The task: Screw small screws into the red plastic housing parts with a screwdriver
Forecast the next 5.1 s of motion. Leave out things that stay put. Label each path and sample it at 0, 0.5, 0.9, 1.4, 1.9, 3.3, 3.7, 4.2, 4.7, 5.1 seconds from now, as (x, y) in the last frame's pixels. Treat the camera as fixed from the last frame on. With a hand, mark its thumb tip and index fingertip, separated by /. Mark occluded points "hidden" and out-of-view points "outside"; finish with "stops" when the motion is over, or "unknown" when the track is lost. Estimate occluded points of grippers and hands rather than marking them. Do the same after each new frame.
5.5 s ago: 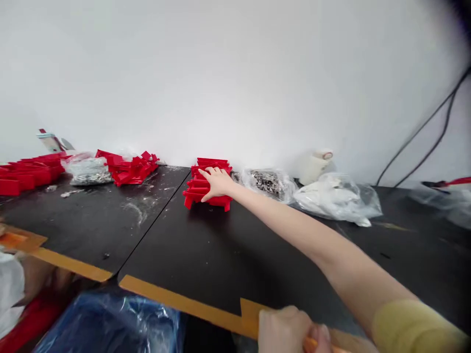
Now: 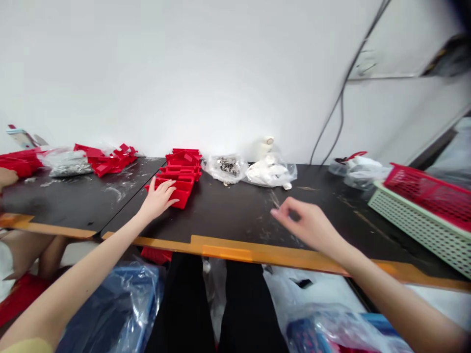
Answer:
stack of red plastic housings: (173, 192) (176, 181) stops
red plastic housing plate: hidden (209, 204) (233, 222) (240, 217) (230, 216) (228, 224) stops
screwdriver with blue and red handle: (290, 216) (290, 216) (290, 216) (287, 214) (262, 174) (234, 161) (246, 195) (244, 187) (244, 176) (230, 187)
small metal spring contact: hidden hidden hidden hidden hidden hidden (234, 199) (230, 187) (234, 183) (222, 193)
left hand: (178, 196)/(178, 190) (210, 196)/(204, 198) (252, 211)/(240, 215) (237, 221)/(235, 207) (220, 204)/(234, 206) (221, 202)/(221, 203) stops

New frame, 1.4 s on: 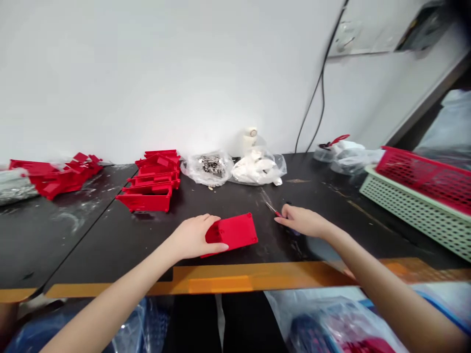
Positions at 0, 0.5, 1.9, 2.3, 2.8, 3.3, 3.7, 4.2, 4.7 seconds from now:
red plastic housing plate: (229, 234) (217, 234) (216, 245) stops
screwdriver with blue and red handle: (281, 217) (249, 174) (216, 161) (234, 202) (230, 191) (229, 179) (214, 196) (213, 199) (213, 206)
small metal spring contact: hidden hidden hidden (221, 209) (215, 192) (219, 189) (205, 206) (204, 209) (204, 215)
left hand: (227, 242)/(222, 221) (204, 220)/(222, 219) (205, 216)/(205, 216) (204, 219)/(205, 219) (204, 220)/(204, 220) (204, 219)/(205, 219) stops
right hand: (277, 216)/(286, 217) (241, 176)/(242, 180) (208, 166)/(209, 166) (219, 207)/(220, 209) (222, 196)/(220, 193) (217, 187)/(219, 188) (207, 207)/(206, 205) (206, 209)/(204, 208) (206, 214)/(208, 213)

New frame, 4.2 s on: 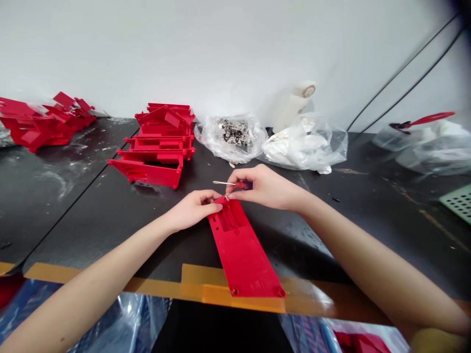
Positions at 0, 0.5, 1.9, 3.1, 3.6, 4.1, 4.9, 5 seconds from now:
screwdriver with blue and red handle: (241, 184) (238, 193) (235, 199) hidden (311, 149) (324, 142) (243, 175) (243, 177)
left hand: (225, 207)/(226, 207) (224, 207)/(227, 205) (224, 202)/(227, 205) (229, 202)/(224, 207) (220, 195)/(214, 204) (221, 195)/(212, 205) (218, 183)/(215, 185) (220, 185)/(216, 188)

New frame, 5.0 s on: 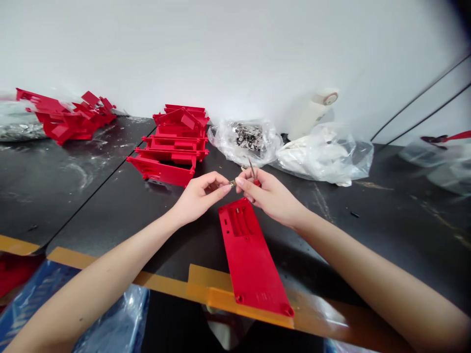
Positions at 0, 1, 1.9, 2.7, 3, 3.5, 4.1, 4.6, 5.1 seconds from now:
red plastic housing plate: (252, 259) (252, 262) (251, 261) (250, 252) (260, 273) (259, 257) (248, 271) (252, 291) (254, 291)
screwdriver with blue and red handle: (257, 182) (251, 198) (242, 204) (267, 195) (292, 206) (275, 194) (253, 171) (258, 199) (242, 216)
small metal spring contact: (233, 183) (232, 206) (230, 209) hidden hidden hidden hidden hidden hidden
left hand: (233, 189)/(228, 191) (225, 202)/(223, 205) (231, 203)/(225, 208) (240, 206)/(233, 207) (247, 216)/(246, 212) (235, 209)/(233, 207) (205, 235)/(202, 237) (207, 241)/(206, 243) (207, 242)/(206, 243)
right hand: (236, 179)/(239, 185) (236, 203)/(234, 207) (235, 207)/(233, 211) (246, 204)/(247, 197) (267, 216)/(269, 203) (263, 201)/(258, 192) (249, 175)/(254, 171) (255, 167)/(263, 184) (224, 210)/(230, 220)

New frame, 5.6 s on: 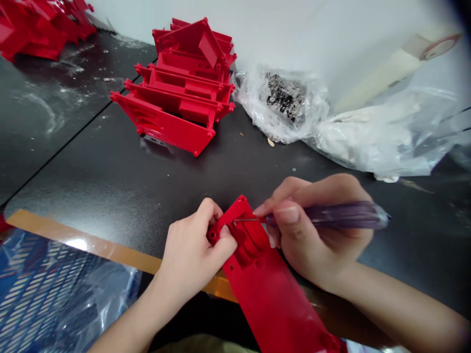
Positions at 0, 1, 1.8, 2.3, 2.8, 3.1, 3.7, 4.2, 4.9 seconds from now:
red plastic housing plate: (270, 287) (269, 290) (269, 286) (267, 284) (267, 288) (267, 292) (266, 289) (285, 302) hidden
screwdriver with blue and red handle: (313, 217) hidden (329, 229) (328, 227) (327, 225) (329, 220) (319, 210) (418, 199) (418, 164)
left hand: (222, 229)/(219, 229) (223, 228)/(220, 231) (221, 228)/(220, 231) (222, 229)/(221, 232) (221, 229)/(219, 234) (221, 228)/(219, 233) (223, 227)/(220, 230) (255, 250)/(287, 247) unknown

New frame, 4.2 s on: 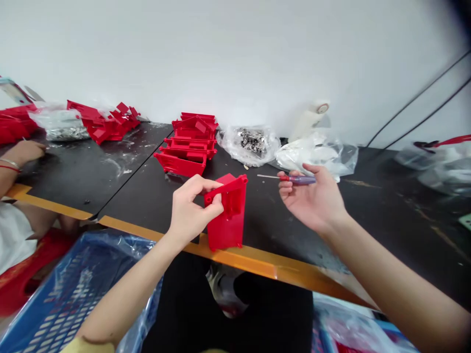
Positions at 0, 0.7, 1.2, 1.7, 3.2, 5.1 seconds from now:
red plastic housing plate: (227, 212) (209, 242) hidden hidden (244, 217) hidden
screwdriver with blue and red handle: (293, 179) (259, 163) (131, 168) (275, 161) (280, 221) (272, 217)
left hand: (215, 195)/(223, 191) (208, 257)/(209, 278) unknown
right hand: (300, 166)/(299, 176) (234, 163)/(232, 168) (106, 162)/(118, 169) (246, 153)/(250, 158) (276, 227)/(274, 223) (272, 224)/(268, 219)

